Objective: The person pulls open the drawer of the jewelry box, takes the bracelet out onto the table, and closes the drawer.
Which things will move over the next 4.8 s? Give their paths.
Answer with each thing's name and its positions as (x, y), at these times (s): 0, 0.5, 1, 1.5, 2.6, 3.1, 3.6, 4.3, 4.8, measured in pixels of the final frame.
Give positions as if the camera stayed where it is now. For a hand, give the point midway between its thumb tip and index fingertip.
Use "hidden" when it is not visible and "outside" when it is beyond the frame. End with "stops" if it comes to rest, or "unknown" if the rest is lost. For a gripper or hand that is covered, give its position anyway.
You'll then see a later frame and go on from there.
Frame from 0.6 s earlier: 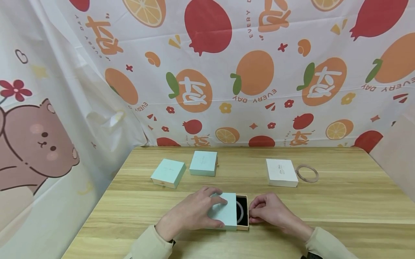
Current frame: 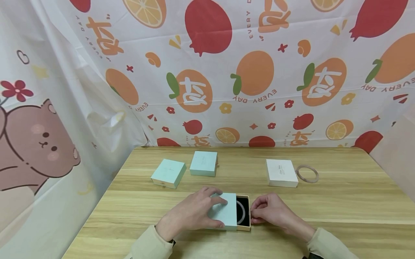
right hand: (240, 215) (241, 215) (242, 215) (244, 215) (248, 215) (250, 215) (242, 205) (241, 208) (244, 206)

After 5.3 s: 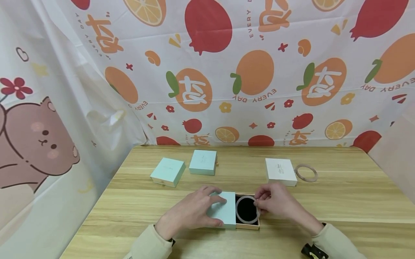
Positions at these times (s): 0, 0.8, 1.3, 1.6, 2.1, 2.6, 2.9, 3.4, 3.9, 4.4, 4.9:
pale bangle bracelet: (248, 209) (250, 202) (251, 189) (254, 185) (255, 182) (254, 181) (249, 182) (248, 177) stops
right hand: (244, 204) (248, 198) (250, 186) (252, 182) (250, 180) (248, 180) (245, 187) stops

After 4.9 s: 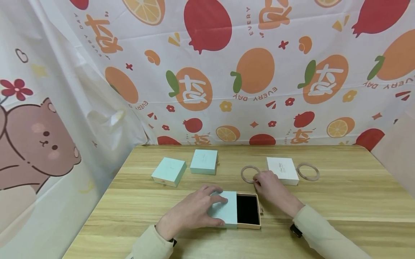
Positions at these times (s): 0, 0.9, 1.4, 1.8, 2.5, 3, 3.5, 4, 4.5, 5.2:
mint green jewelry box: (231, 210) (232, 210) (232, 210) (229, 210) (226, 210) (224, 209) (222, 197) (221, 176) (222, 170) (221, 170)
mint green jewelry box: (204, 162) (204, 162) (204, 162) (204, 162) (204, 162) (204, 162) (204, 162) (204, 154) stops
left hand: (215, 214) (215, 214) (215, 214) (215, 214) (215, 214) (215, 215) (212, 201) (212, 179) (212, 172) (168, 173)
right hand: (246, 185) (249, 209) (247, 208) (243, 209) (233, 208) (227, 208) (227, 201) stops

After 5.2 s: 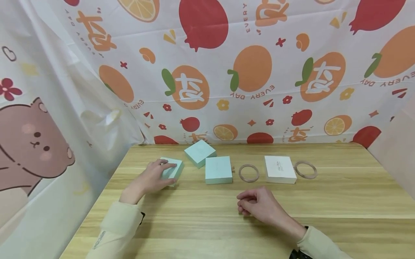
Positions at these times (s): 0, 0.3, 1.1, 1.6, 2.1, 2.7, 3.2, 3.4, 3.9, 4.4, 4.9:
mint green jewelry box: (169, 171) (173, 179) (189, 212) (201, 214) (216, 215) (217, 214) stops
left hand: (165, 173) (162, 179) (180, 212) (197, 216) (212, 217) stops
right hand: (227, 202) (226, 202) (225, 206) (216, 211) (217, 215) (219, 214) (219, 213) (219, 213) (220, 213) (225, 214) (227, 214)

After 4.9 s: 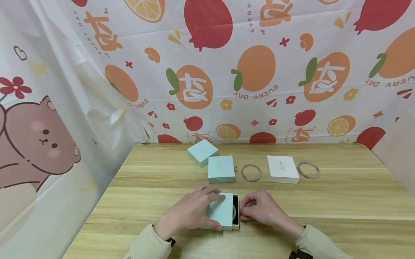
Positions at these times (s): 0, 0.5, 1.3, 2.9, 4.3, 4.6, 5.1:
pale bangle bracelet: (234, 212) (234, 212) (234, 212) (234, 212) (234, 212) (244, 212) (244, 211)
right hand: (230, 213) (232, 213) (237, 213) (242, 213) (249, 207) (239, 207) (241, 206)

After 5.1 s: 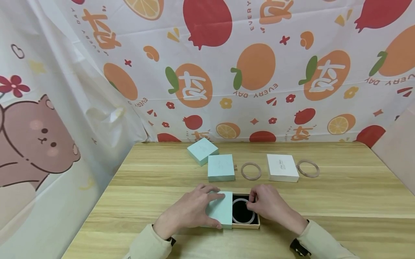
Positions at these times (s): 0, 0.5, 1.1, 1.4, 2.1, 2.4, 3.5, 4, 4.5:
pale bangle bracelet: (243, 211) (248, 206) (260, 204) (272, 203) (303, 199) (313, 197) (321, 198) stops
right hand: (240, 205) (248, 202) (257, 200) (269, 198) (301, 196) (311, 193) (320, 195) (319, 195) (312, 188)

